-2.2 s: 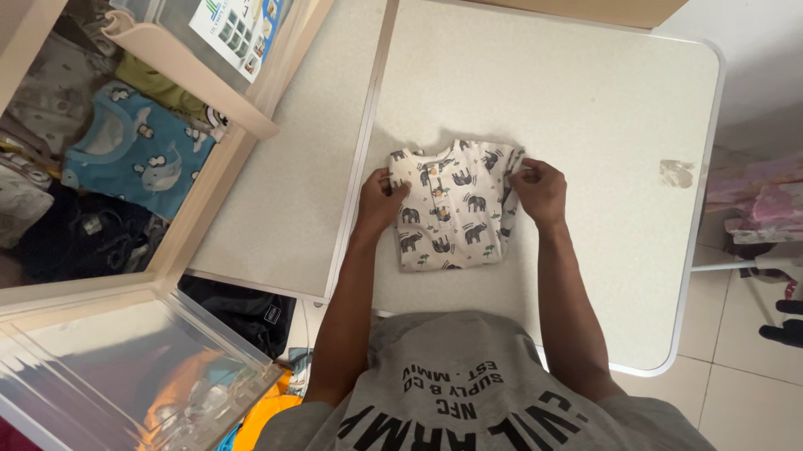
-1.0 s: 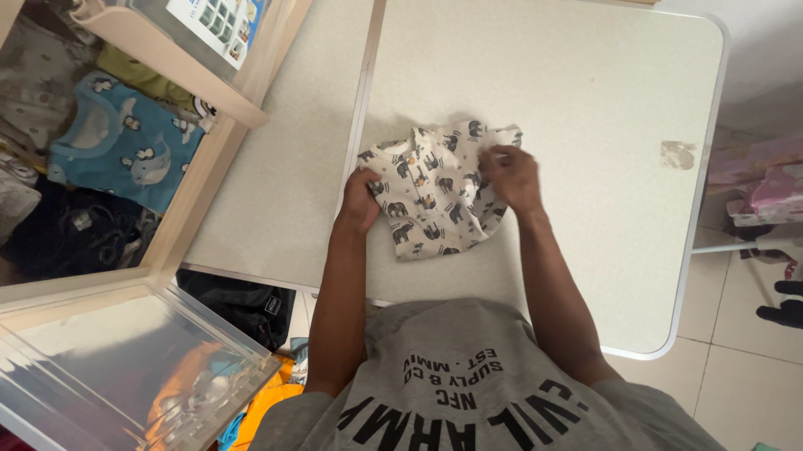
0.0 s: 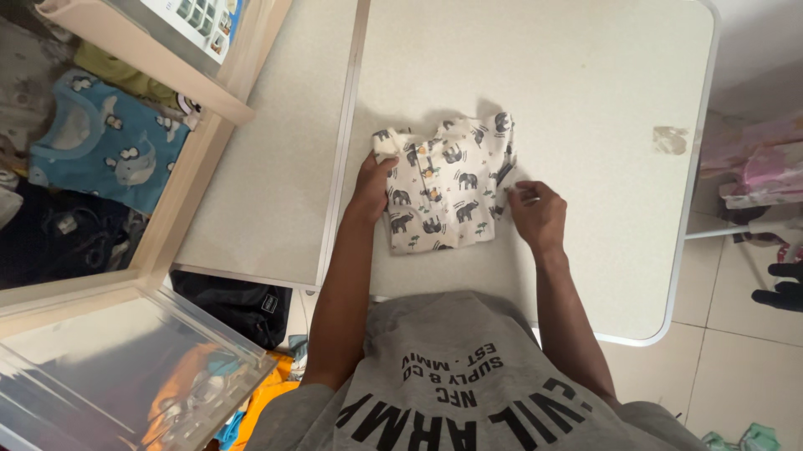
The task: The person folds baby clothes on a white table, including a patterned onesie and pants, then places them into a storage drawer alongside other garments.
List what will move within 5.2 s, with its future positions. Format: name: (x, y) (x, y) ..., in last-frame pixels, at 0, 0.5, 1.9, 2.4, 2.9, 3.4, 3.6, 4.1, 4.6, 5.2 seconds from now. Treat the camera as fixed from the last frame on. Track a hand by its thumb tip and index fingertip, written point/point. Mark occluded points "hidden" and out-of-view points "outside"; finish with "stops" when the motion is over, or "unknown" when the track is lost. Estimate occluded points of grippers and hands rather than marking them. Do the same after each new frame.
white elephant-print baby onesie: (442, 184) (453, 186) stops
left hand: (396, 159)/(397, 143) (480, 120)/(473, 97) (483, 137)/(482, 137) (489, 140)/(489, 136) (493, 144)/(493, 139) (472, 172)/(495, 136) (479, 162)/(505, 130) (478, 160)/(498, 135) (500, 134)/(507, 97) (501, 131)/(515, 87)
right hand: (511, 191)/(520, 185) (513, 164)/(520, 147) (491, 159)/(493, 148) (513, 151)/(534, 139) (505, 154)/(506, 138) (503, 171)/(508, 160) (503, 165)/(508, 156) (483, 180)/(484, 170) (518, 171)/(510, 184) (496, 162)/(493, 153)

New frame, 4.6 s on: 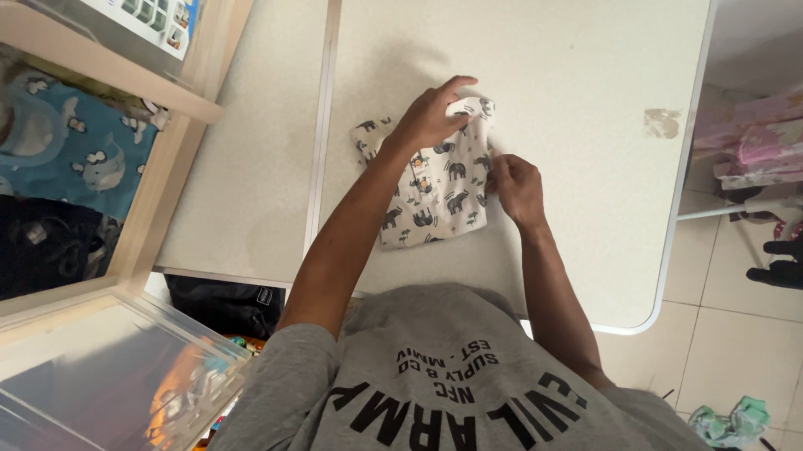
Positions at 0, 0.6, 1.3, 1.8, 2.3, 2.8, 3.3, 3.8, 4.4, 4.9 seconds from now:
left hand: (474, 117)/(479, 78) (473, 115)/(485, 67) (375, 151)/(360, 141) (372, 149)/(358, 135) (371, 165)/(347, 148) (374, 189)/(367, 189) (380, 198)/(374, 198) (375, 145)/(367, 141) (403, 223)/(407, 211) (375, 149)/(370, 140)
right hand: (495, 156)/(488, 169) (471, 147)/(468, 138) (473, 120)/(466, 112) (464, 114)/(458, 110) (481, 134)/(493, 117) (464, 147)/(475, 133) (468, 115)/(481, 107) (455, 109)/(469, 104) (511, 147)/(500, 145) (484, 116)/(479, 114)

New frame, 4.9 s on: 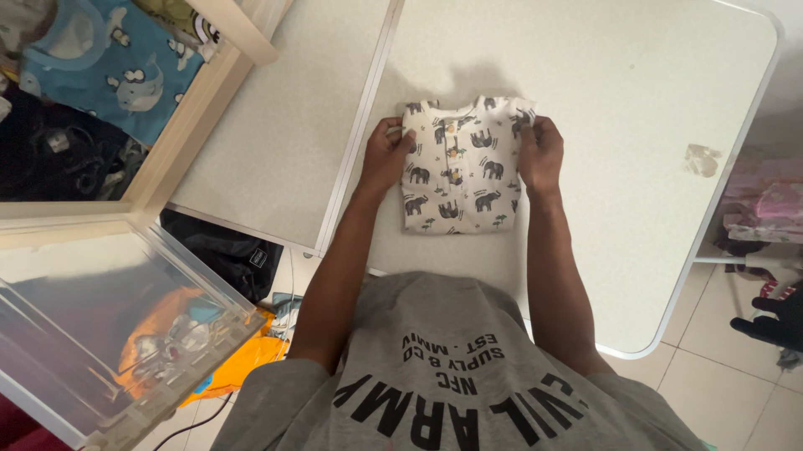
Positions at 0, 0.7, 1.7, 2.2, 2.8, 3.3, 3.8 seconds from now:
left hand: (413, 135)/(409, 125) (408, 116)/(398, 105) (407, 223)/(392, 199) (412, 233)/(400, 212) (455, 209)/(445, 168) (446, 204)/(432, 171) (412, 126)/(409, 116)
right hand: (526, 125)/(521, 122) (515, 108)/(532, 101) (509, 220)/(522, 205) (513, 223)/(520, 218) (461, 200)/(478, 162) (472, 206)/(494, 166) (498, 121)/(517, 113)

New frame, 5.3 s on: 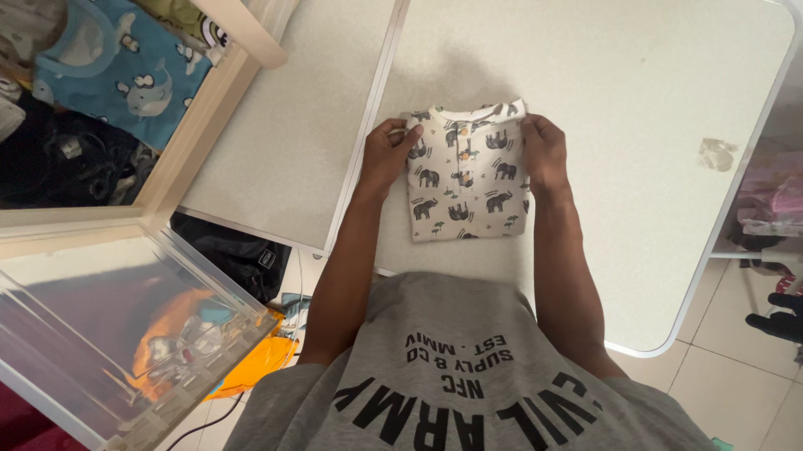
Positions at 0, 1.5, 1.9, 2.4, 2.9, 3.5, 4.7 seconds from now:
left hand: (421, 130)/(416, 127) (421, 133)/(413, 126) (418, 137)/(396, 121) (412, 146)/(406, 134) (411, 150)/(400, 143) (405, 206)/(400, 188) (464, 195)/(441, 149)
right hand: (528, 121)/(513, 122) (525, 125)/(527, 120) (529, 127)/(538, 120) (528, 126)/(543, 119) (529, 129)/(545, 124) (492, 203)/(533, 166) (474, 187)/(507, 139)

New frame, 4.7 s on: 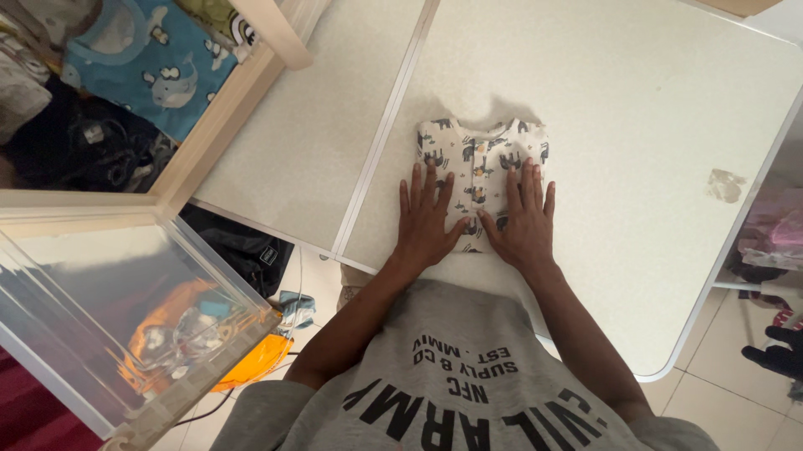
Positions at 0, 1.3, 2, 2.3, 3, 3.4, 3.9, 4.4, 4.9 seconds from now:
white elephant-print baby onesie: (478, 185) (474, 180) (478, 187) (478, 187) (482, 182) (483, 180) (485, 184) (441, 174) (360, 178)
left hand: (469, 220)/(449, 174) (476, 223)/(473, 183) (442, 254)/(433, 208) (431, 263)/(421, 215) (439, 217)/(430, 192) (434, 214)/(426, 197) (447, 214)/(433, 207) (397, 199)/(388, 187) (332, 222)/(320, 214)
right hand: (479, 213)/(514, 168) (481, 219)/(486, 183) (502, 242)/(528, 202) (508, 250)/(541, 211) (520, 213)/(543, 186) (515, 206)/(534, 181) (526, 203)/(536, 198) (483, 189)/(486, 175) (407, 172)/(406, 149)

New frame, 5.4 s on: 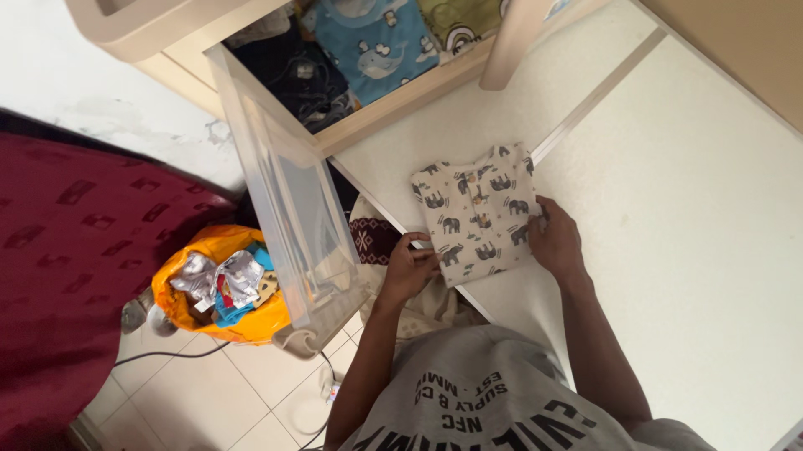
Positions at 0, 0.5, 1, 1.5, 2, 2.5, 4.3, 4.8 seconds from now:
clear cabinet door with sticker and beige handle: (533, 23) (533, 23) (533, 23) (589, 44) (683, 27) stops
left hand: (440, 256)/(429, 240) (444, 248)/(435, 236) (444, 243)/(433, 232) (446, 243)/(436, 235) (446, 245)/(431, 231) (455, 260)/(428, 225) (312, 14)/(306, 15) outside/(357, 4)
right hand: (534, 218)/(536, 199) (529, 183)/(537, 159) (491, 116)/(513, 75) (528, 132)/(541, 111) (574, 184)/(600, 163) (536, 246)/(549, 233) unknown

